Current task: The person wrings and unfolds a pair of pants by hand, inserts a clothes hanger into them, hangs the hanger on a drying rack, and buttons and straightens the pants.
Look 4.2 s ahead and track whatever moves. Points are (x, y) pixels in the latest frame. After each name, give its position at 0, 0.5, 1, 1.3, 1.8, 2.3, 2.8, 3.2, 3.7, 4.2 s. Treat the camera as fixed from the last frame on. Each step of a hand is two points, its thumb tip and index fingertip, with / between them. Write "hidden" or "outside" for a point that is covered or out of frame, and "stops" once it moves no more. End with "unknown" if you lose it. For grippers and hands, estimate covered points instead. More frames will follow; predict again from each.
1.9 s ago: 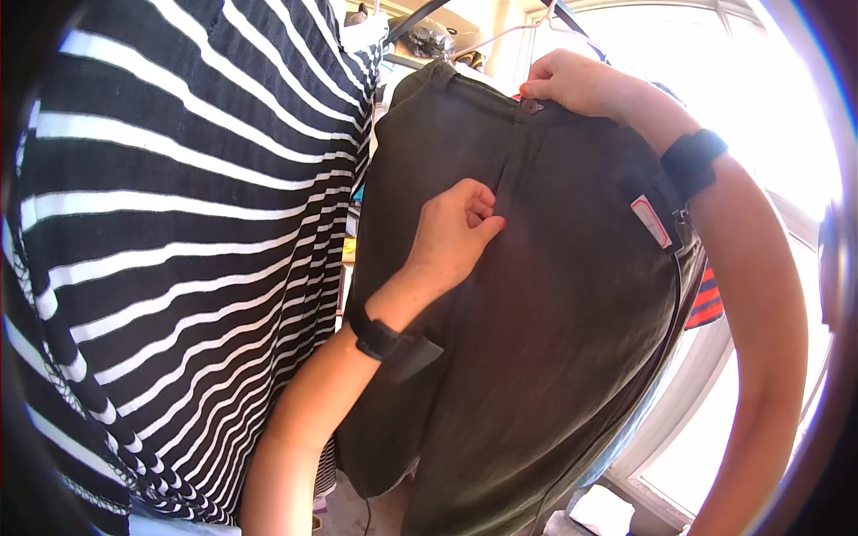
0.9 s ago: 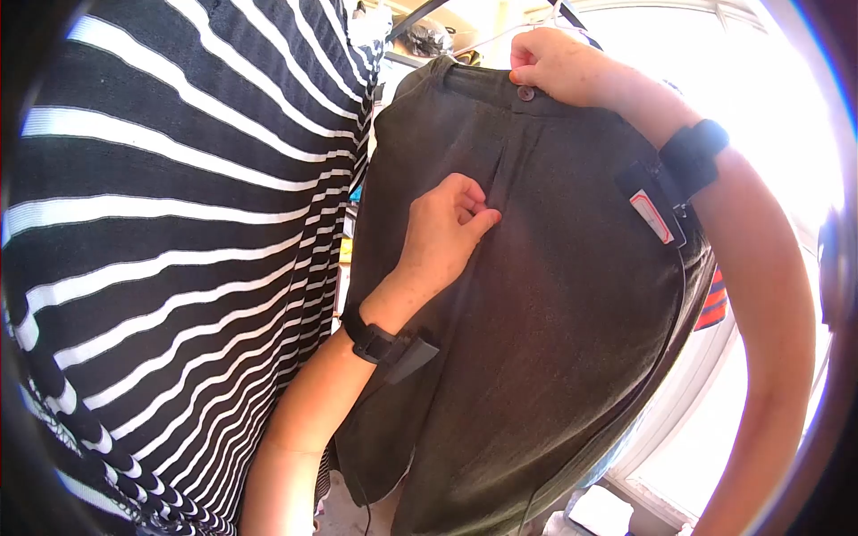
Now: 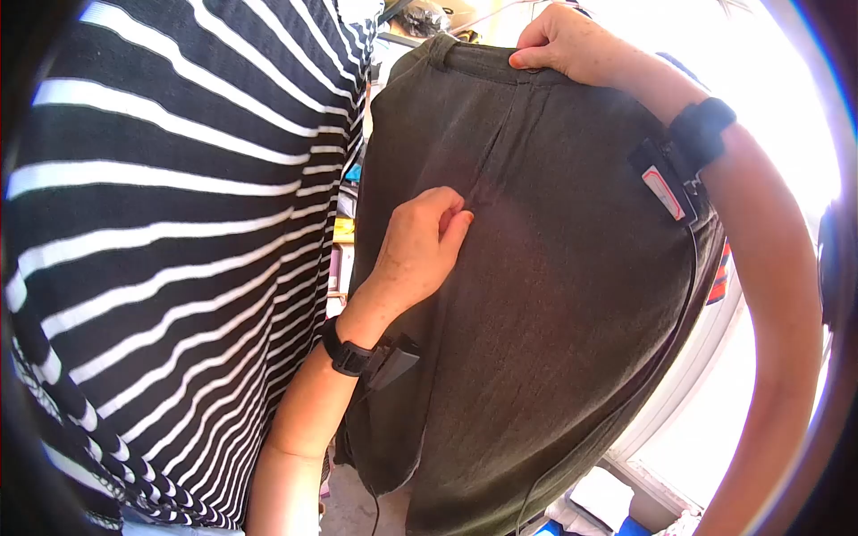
dark olive pants: (509, 261) (529, 307) (537, 303) (538, 309) (460, 327) (380, 348) (335, 404) (338, 446) (304, 458) (299, 470)
left hand: (465, 213)/(458, 210) (425, 277)/(423, 258) (471, 436)/(467, 427) (512, 485)/(501, 476) outside outside outside outside outside outside
right hand: (519, 63)/(527, 64) (638, 65)/(626, 33) (568, 460)/(588, 449) (547, 497)/(552, 487) outside (427, 523)/(421, 519) (413, 448)/(413, 450) (420, 465)/(407, 458) (413, 511)/(414, 505) outside

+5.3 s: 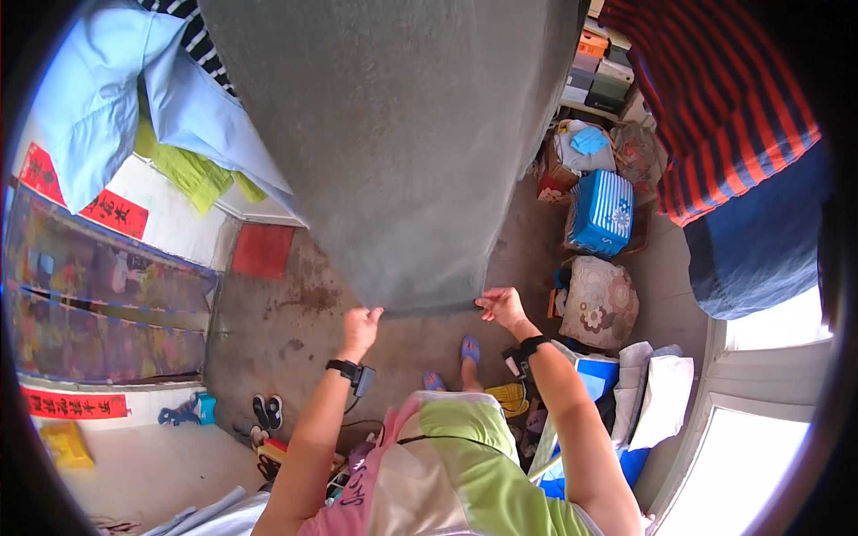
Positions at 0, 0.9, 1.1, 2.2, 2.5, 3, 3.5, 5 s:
dark olive pants: (395, 121) (386, 82) (380, 68) (375, 42) (395, 72) (411, 65) (428, 63) (419, 30)
left hand: (386, 306)/(375, 320) (368, 304)/(362, 313) (357, 290)/(355, 295) (506, 199)/(473, 169) (498, 203)/(486, 194) (501, 216)/(488, 215) (492, 215)/(486, 221) (491, 165)/(485, 166)
right hand: (475, 298)/(478, 296) (460, 300)/(461, 291) (479, 287)/(479, 278) (550, 121)/(545, 112) (551, 186)/(548, 166) (567, 196)/(565, 189) (562, 206)/(564, 205) (585, 150)/(588, 152)

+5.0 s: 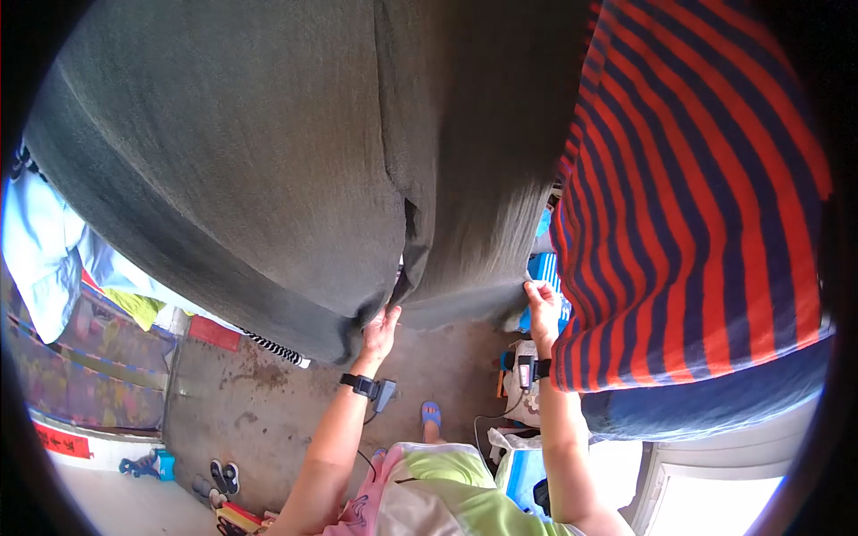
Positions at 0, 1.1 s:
dark olive pants: (342, 154) (339, 134)
left hand: (408, 313)/(405, 309) (433, 265)/(418, 254)
right hand: (514, 288)/(517, 290) (522, 253)/(525, 265)

